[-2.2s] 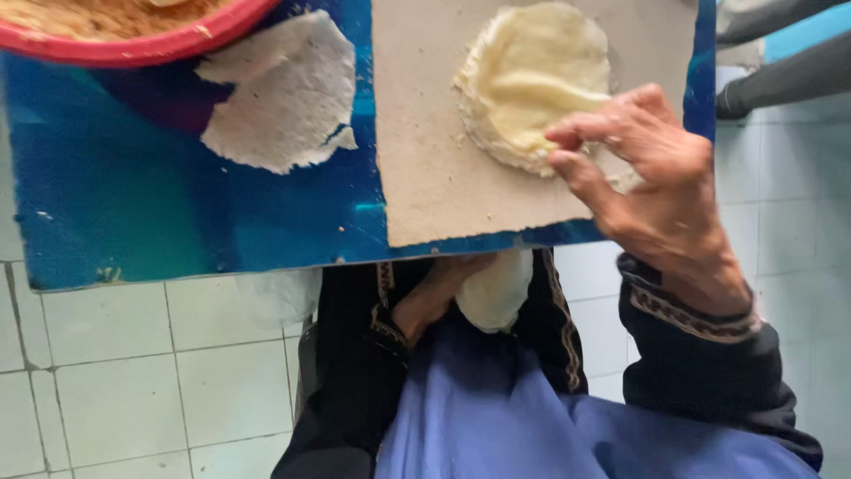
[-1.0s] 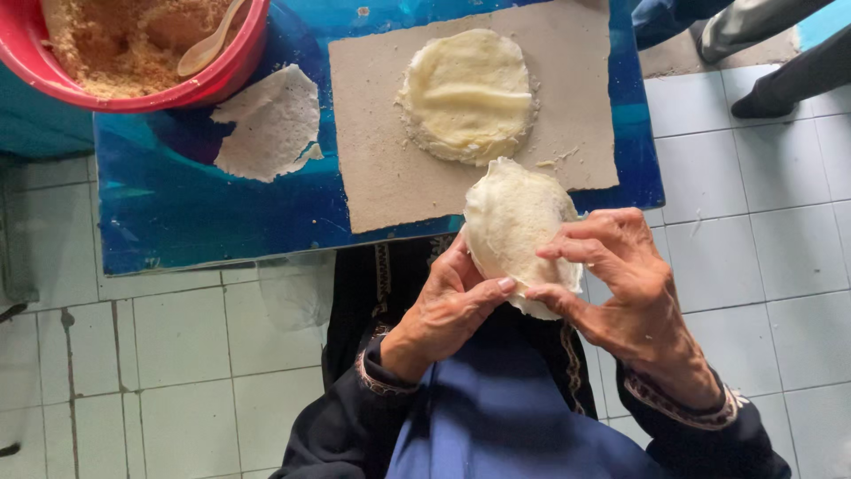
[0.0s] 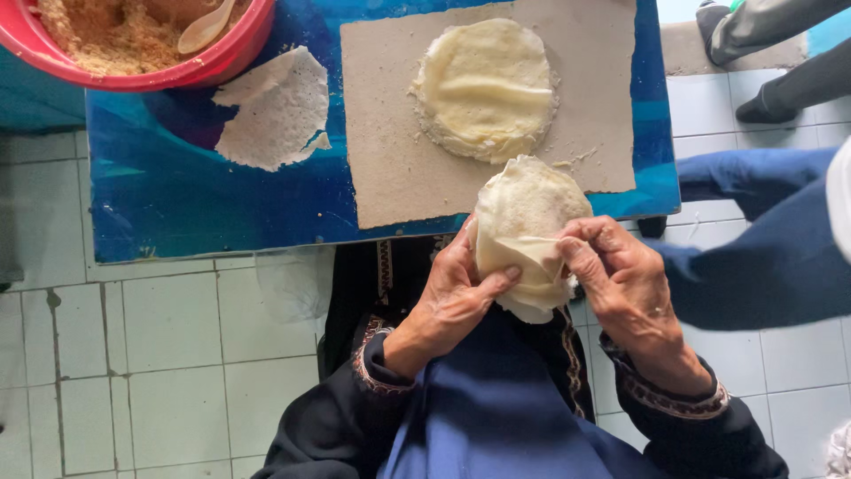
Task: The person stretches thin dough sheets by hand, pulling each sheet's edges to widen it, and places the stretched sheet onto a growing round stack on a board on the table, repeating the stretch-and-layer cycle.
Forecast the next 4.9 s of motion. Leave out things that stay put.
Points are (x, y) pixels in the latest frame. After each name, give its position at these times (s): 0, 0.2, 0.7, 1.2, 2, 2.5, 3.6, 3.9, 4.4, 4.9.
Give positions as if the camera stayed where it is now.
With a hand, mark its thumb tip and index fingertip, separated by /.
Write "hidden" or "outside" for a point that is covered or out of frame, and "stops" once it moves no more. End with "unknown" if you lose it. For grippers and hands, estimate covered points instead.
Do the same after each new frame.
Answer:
small bundle of dough sheets: (529, 226) (531, 225) (538, 248) (533, 284) (522, 313) (505, 310) (352, 283) (346, 286) (358, 287) (399, 287)
thin round dough sheet: (532, 259) (528, 260) (544, 258) (552, 283) (549, 309) (544, 304) (608, 110) (488, 66) (493, 14) (467, 64)
left hand: (524, 271)/(514, 202) (510, 253)/(519, 224) (514, 257)/(524, 231) (517, 272)/(534, 259) (535, 298)/(536, 290) (497, 276)/(509, 270) (302, 256)/(332, 232) (299, 259)/(328, 238) (314, 259)/(344, 241) (358, 260)/(388, 244)
right hand: (570, 247)/(562, 243) (551, 253)/(556, 227) (579, 240)/(578, 232) (587, 269)/(577, 259) (565, 293)/(560, 284) (565, 298)/(544, 287) (649, 54)/(628, 50) (535, 18)/(524, 17) outside (494, 20)/(466, 6)

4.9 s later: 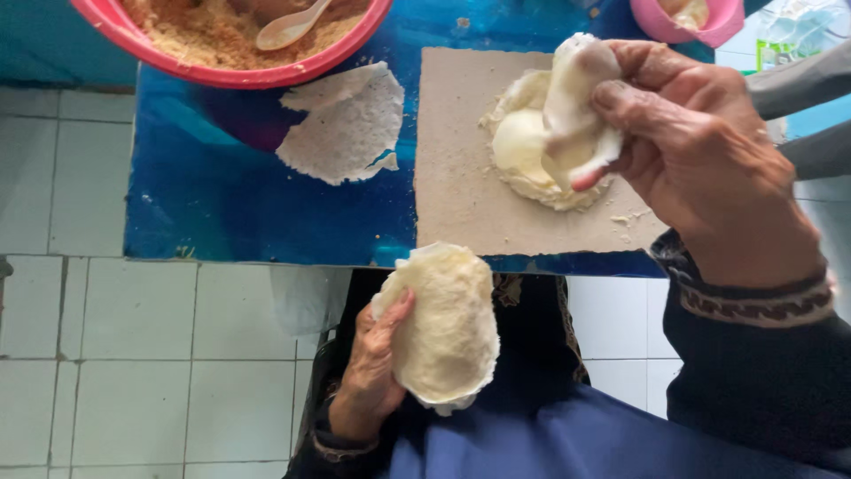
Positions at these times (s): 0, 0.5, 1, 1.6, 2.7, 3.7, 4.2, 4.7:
small bundle of dough sheets: (443, 327) (457, 367) (451, 369) (448, 375) (474, 381) (491, 362) (487, 363) (470, 351)
thin round dough sheet: (565, 122) (556, 132) (557, 132) (556, 130) (561, 143) (561, 143) (561, 143) hidden
thin round dough sheet: hidden (439, 289) (436, 298) (438, 305) (477, 299) (610, 307) (652, 252) (557, 125)
left hand: (406, 295)/(432, 279) (380, 326)/(435, 279) (401, 311)/(429, 286) (408, 318)/(430, 293) (460, 326)/(474, 292) (477, 319)/(501, 308) (477, 324)/(499, 318) (458, 314)/(479, 307)
right hand: (622, 94)/(587, 72) (607, 127)/(602, 116) (580, 87)/(584, 82) (559, 192)/(564, 175) (490, 388)/(494, 355) (655, 234)/(623, 237) (699, 200)/(675, 197) (564, 115)/(575, 108)

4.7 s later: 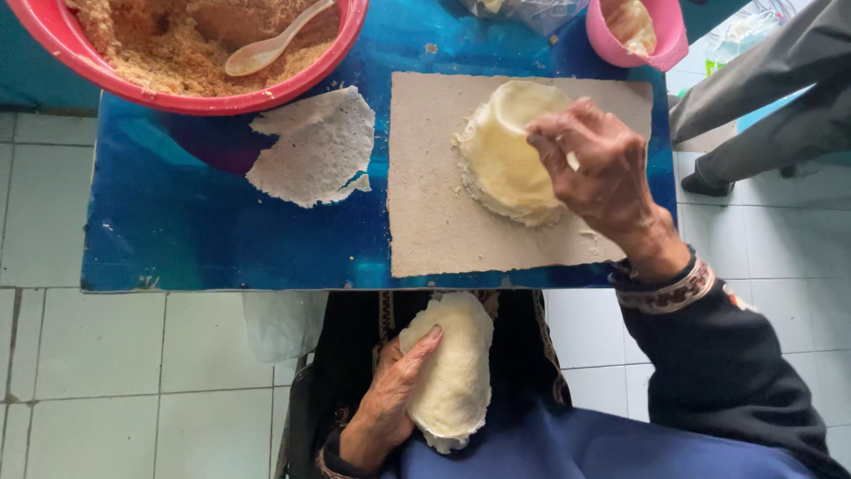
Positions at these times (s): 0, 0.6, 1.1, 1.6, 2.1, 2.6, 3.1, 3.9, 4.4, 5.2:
small bundle of dough sheets: (449, 370) (452, 370) (449, 367) (450, 370) (481, 374) (529, 357) (530, 357) (524, 353) (530, 351) (527, 361)
thin round dough sheet: (521, 144) (521, 148) (511, 150) (513, 151) (530, 179) stops
left hand: (436, 333)/(457, 324) (440, 336)/(460, 327) (439, 331)/(459, 324) (438, 337)/(459, 328) (440, 343)/(474, 322) (480, 407)/(509, 328) (526, 446)/(524, 334) (540, 443)/(520, 327) (529, 414)/(512, 316) (525, 389)/(519, 325)
right hand: (528, 134)/(537, 127) (501, 190)/(514, 156) (504, 142)/(501, 146) (529, 151)/(513, 132) (593, 184)/(590, 164) (590, 366)/(582, 316) (549, 438)/(557, 413) (557, 417)/(565, 403) (554, 406)/(565, 390) (555, 377)/(550, 357)

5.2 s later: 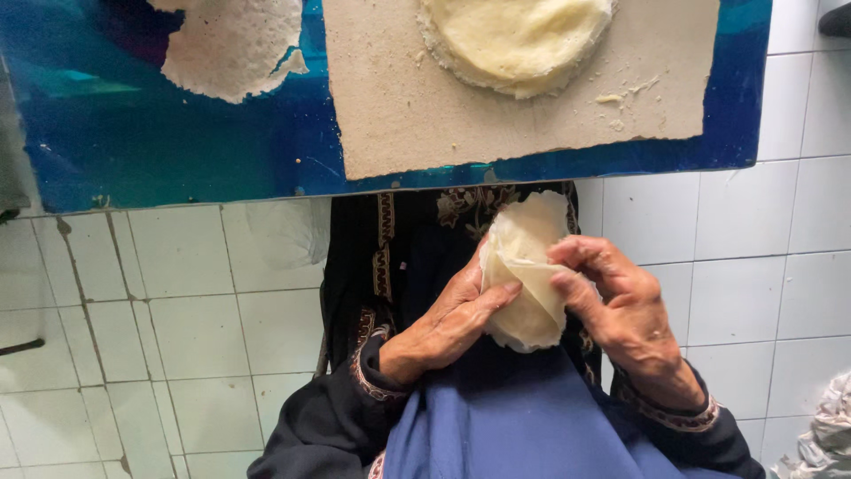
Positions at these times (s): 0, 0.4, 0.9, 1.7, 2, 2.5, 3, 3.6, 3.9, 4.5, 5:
small bundle of dough sheets: (527, 259) (525, 279) (521, 278) (446, 290) (411, 285) (429, 282) (415, 274) (484, 273) (529, 254) stops
thin round dough sheet: (535, 290) (549, 273) (572, 269) (683, 261) (768, 228) outside outside (517, 19) stops
left hand: (517, 290)/(520, 219) (513, 276)/(538, 262) (508, 261)/(534, 263) (393, 264)/(428, 252) (363, 265)/(399, 254) (385, 252)/(425, 248) (374, 247)/(413, 239) (432, 244)/(477, 223) (494, 323)/(511, 242) (527, 337)/(528, 224) (529, 323)/(532, 221)
right hand: (560, 277)/(557, 254) (580, 257)/(569, 252) (595, 262)/(581, 252) (805, 248)/(768, 239) outside/(804, 198) outside outside (533, 264)/(538, 183) (575, 250)/(611, 189) (554, 325)/(560, 309) (539, 313)/(550, 301)

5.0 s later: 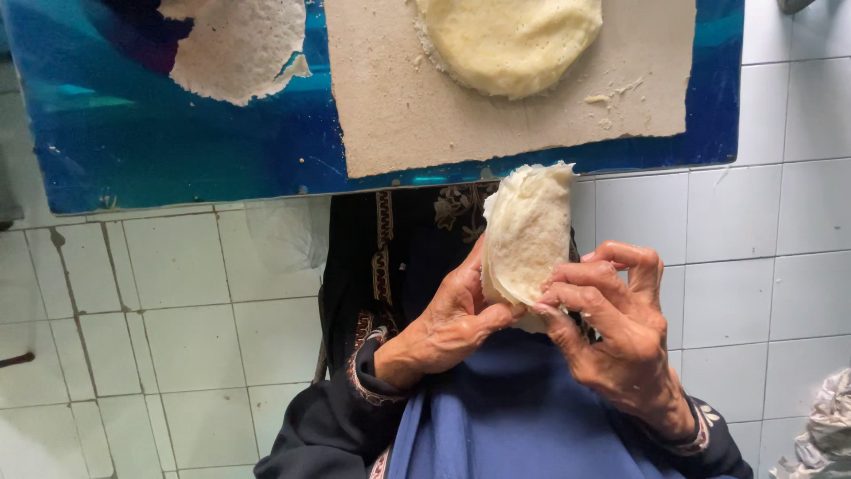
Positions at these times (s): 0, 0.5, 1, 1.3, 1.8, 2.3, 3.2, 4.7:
small bundle of dough sheets: (528, 242) (530, 243) (536, 243) (532, 249) (529, 251) (529, 244) (497, 263) (438, 276)
thin round dough sheet: hidden hidden hidden hidden hidden hidden (532, 268) (597, 268)
left hand: (527, 313)/(528, 217) (525, 299)/(527, 222) (531, 299)/(534, 222) (536, 295)/(536, 221) (529, 281)/(532, 230) (514, 280)/(528, 238) (500, 261)/(511, 249) (394, 271)/(409, 238)
right hand: (537, 304)/(547, 291) (557, 296)/(557, 288) (537, 295)/(544, 279) (546, 291)/(550, 275) (556, 283)/(553, 275) (533, 276)/(549, 255) (548, 262)/(548, 253) (660, 246)/(635, 236)

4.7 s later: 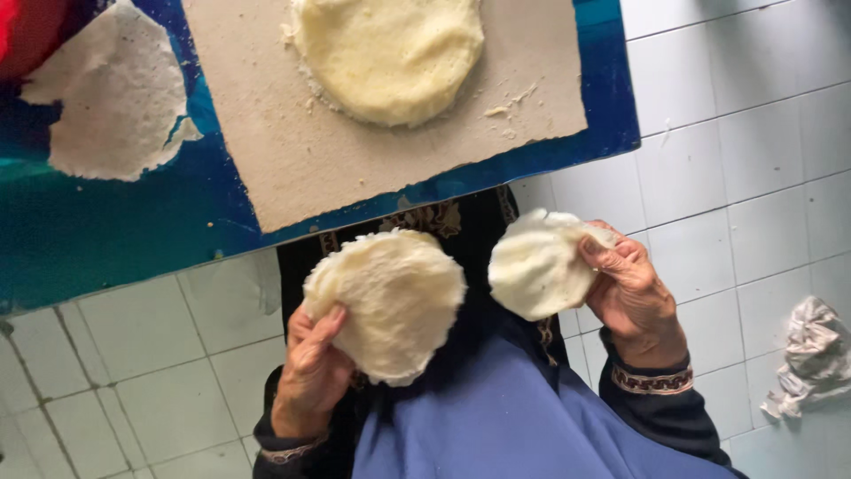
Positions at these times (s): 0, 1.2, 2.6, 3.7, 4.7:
small bundle of dough sheets: (387, 305) (338, 303) (337, 305) (341, 304) (350, 305)
thin round dough sheet: (543, 265) (401, 0) (381, 8) outside (401, 13)
left hand: (340, 309)/(352, 271) (303, 296)/(322, 268) (302, 296)/(323, 268) (305, 296)/(327, 266) (312, 297)/(335, 269)
right hand: (595, 234)/(573, 227) outside outside outside outside

